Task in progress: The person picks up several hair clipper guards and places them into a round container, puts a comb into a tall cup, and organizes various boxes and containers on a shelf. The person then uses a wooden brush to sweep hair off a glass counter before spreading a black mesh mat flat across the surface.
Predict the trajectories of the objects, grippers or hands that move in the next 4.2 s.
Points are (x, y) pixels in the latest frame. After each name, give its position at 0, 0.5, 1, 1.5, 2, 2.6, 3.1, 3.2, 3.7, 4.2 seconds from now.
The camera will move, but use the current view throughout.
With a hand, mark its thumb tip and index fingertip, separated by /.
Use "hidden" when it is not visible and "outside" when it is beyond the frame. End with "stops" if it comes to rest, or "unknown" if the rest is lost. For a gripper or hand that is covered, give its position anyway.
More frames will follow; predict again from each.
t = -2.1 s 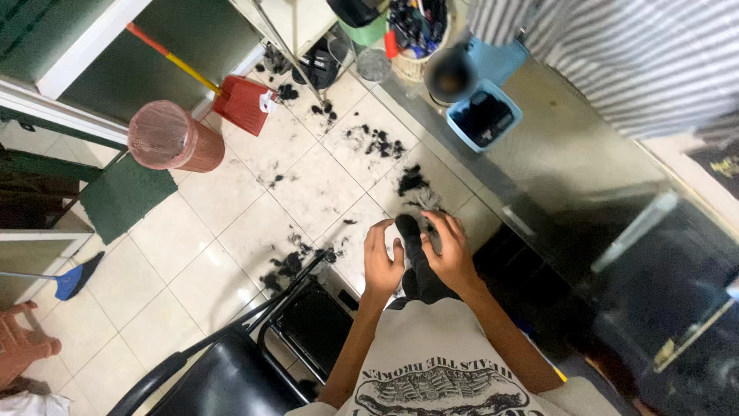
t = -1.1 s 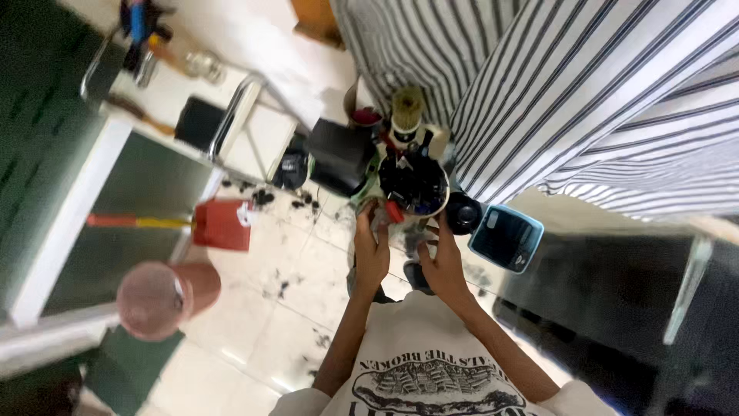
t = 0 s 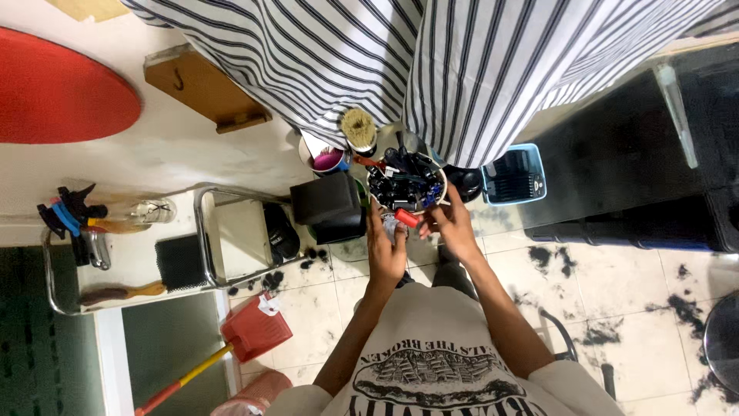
round cream basket of clipper guards and clips: (406, 185) (408, 183) (416, 175) (436, 227) (469, 266) (575, 308) (689, 294) (710, 276) outside outside
left hand: (400, 223)/(371, 198) (406, 223)/(374, 197) (407, 222)/(377, 193) (391, 246)/(386, 214) (423, 269)/(425, 242) (525, 306)/(524, 283) (633, 282)/(628, 260) (653, 264)/(643, 242) (732, 173)/(706, 158) outside/(726, 122)
right hand: (433, 205)/(436, 178) (428, 204)/(440, 176) (443, 196)/(444, 175) (470, 241)/(464, 221) (499, 280)/(494, 257) (609, 334)/(606, 304) outside/(736, 300) outside outside outside

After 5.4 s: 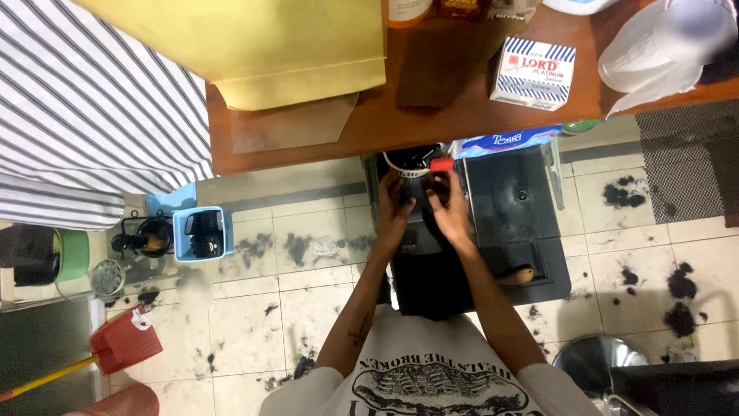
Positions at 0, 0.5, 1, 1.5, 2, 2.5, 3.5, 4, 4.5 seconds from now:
round cream basket of clipper guards and clips: (416, 161) (418, 163) (405, 137) stops
tall blue cup with combs: (27, 244) (27, 244) (27, 244) (27, 244) (27, 244) (27, 244) (27, 244) (27, 244) (46, 248)
left hand: (419, 190)/(396, 151) (421, 181)/(392, 146) (414, 213)/(398, 179) (367, 292)/(371, 275) (296, 349)/(300, 342) (196, 396)/(199, 387) (66, 351)/(62, 340) outside (39, 258)/(40, 242)
right hand: (430, 191)/(447, 166) (424, 191)/(439, 159) (424, 213)/(433, 178) (402, 272)/(398, 272) (311, 334)/(308, 333) (218, 372)/(214, 372) (94, 303)/(75, 296) (51, 272)/(43, 254) (45, 264)/(33, 239)

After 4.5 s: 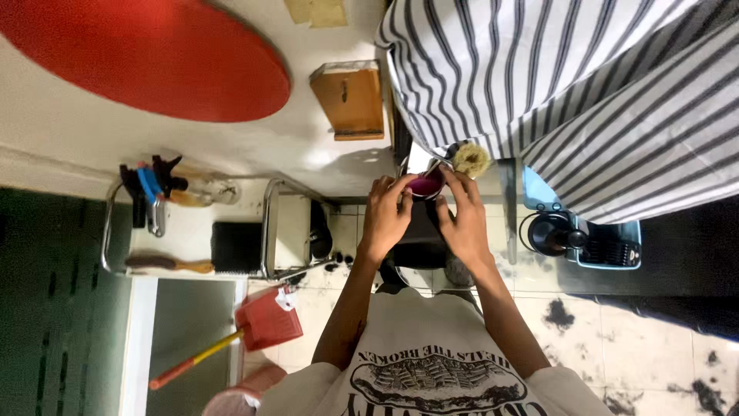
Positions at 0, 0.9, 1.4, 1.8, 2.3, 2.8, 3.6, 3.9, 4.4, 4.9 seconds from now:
tall blue cup with combs: (425, 183) (426, 180) (415, 181) (405, 181) (391, 184) (360, 190) (406, 248) (458, 270) (524, 297) (639, 294)
left hand: (409, 193)/(414, 176) (413, 190)/(408, 187) (411, 200)/(402, 193) (402, 202)/(392, 197) (385, 205)/(379, 198) (355, 214)/(348, 208) (404, 281)/(388, 224) (453, 302)/(441, 241) (514, 328)/(508, 267) (623, 324)/(623, 260)
right hand: (442, 199)/(443, 167) (442, 193)/(443, 166) (438, 195)/(433, 168) (428, 195)/(424, 169) (414, 200)/(406, 179) (376, 218)/(378, 199) (417, 279)/(430, 261) (460, 302)/(496, 258) (512, 329)/(557, 290) (616, 324)/(674, 293)

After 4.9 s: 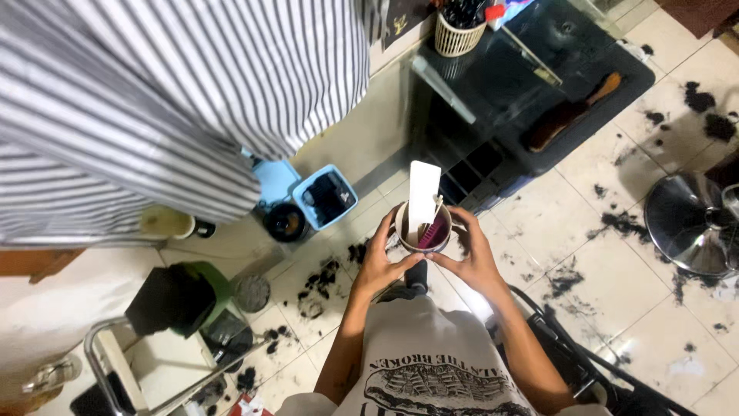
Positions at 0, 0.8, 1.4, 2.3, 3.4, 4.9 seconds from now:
tall blue cup with combs: (423, 226) (462, 139) (457, 109) (459, 83) (438, 47) (438, 47)
left hand: (423, 257)/(402, 206) (476, 151)/(443, 117) (477, 112)/(434, 95) (472, 43)/(458, 38) (462, 137)/(447, 109) (300, 336)/(284, 327)
right hand: (426, 259)/(448, 209) (480, 153)/(491, 102) (478, 117)/(488, 65) (461, 70)/(468, 48) (490, 110)/(481, 82) (315, 301)/(295, 289)

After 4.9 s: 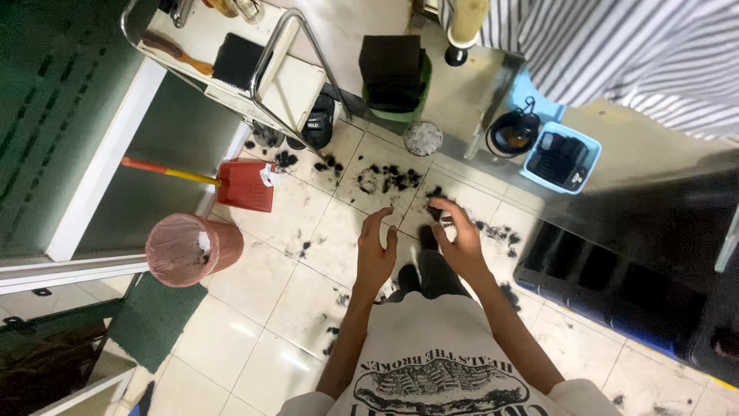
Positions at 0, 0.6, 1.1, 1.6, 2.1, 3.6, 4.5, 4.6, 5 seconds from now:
green tub holding a black box: (394, 76) (394, 76) (394, 76) (404, 82) (413, 93) (578, 311) outside outside outside
left hand: (393, 227)/(391, 209) (373, 147)/(371, 127) (364, 91)/(362, 84) (381, 77)/(380, 69) (384, 99)/(386, 84) (549, 296)/(560, 268) outside outside outside
right hand: (433, 223)/(434, 198) (439, 142)/(440, 120) (419, 115)/(433, 81) (428, 119)/(440, 90) (429, 126)/(449, 96) (575, 346)/(613, 333) outside outside outside

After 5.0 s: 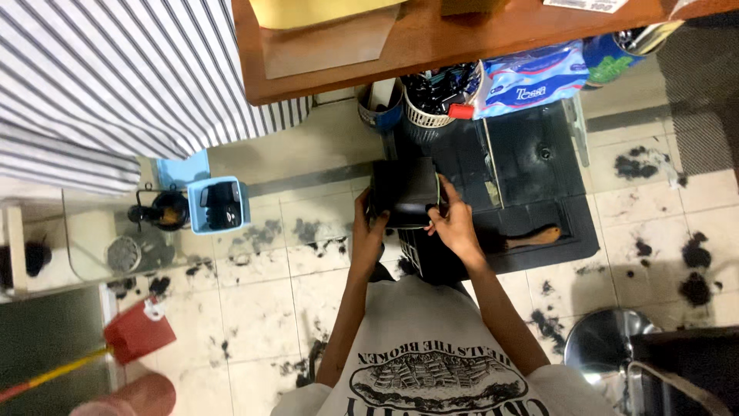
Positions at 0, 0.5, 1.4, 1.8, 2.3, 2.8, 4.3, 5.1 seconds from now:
green tub holding a black box: (406, 193) (403, 164) (401, 155) stops
light blue square lid: (182, 169) (182, 169) (182, 169) (182, 169) (182, 169) (182, 169) (234, 181) (281, 221)
light blue box of clipper guards: (217, 205) (217, 205) (217, 205) (217, 205) (217, 205) (217, 205) (189, 223) (177, 221)
left hand: (387, 212)/(371, 187) (391, 189)/(369, 163) (359, 218)/(356, 206) (304, 246)/(311, 250) (209, 262)/(223, 268) (173, 256)/(181, 253) (193, 232)/(192, 224) (211, 252)/(213, 247)
right hand: (434, 209)/(441, 175) (435, 177)/(435, 151) (433, 203)/(428, 199) (363, 230)/(359, 225) (254, 249)/(247, 246) (196, 236)/(189, 233) (243, 210)/(238, 200) (299, 239)/(307, 232)

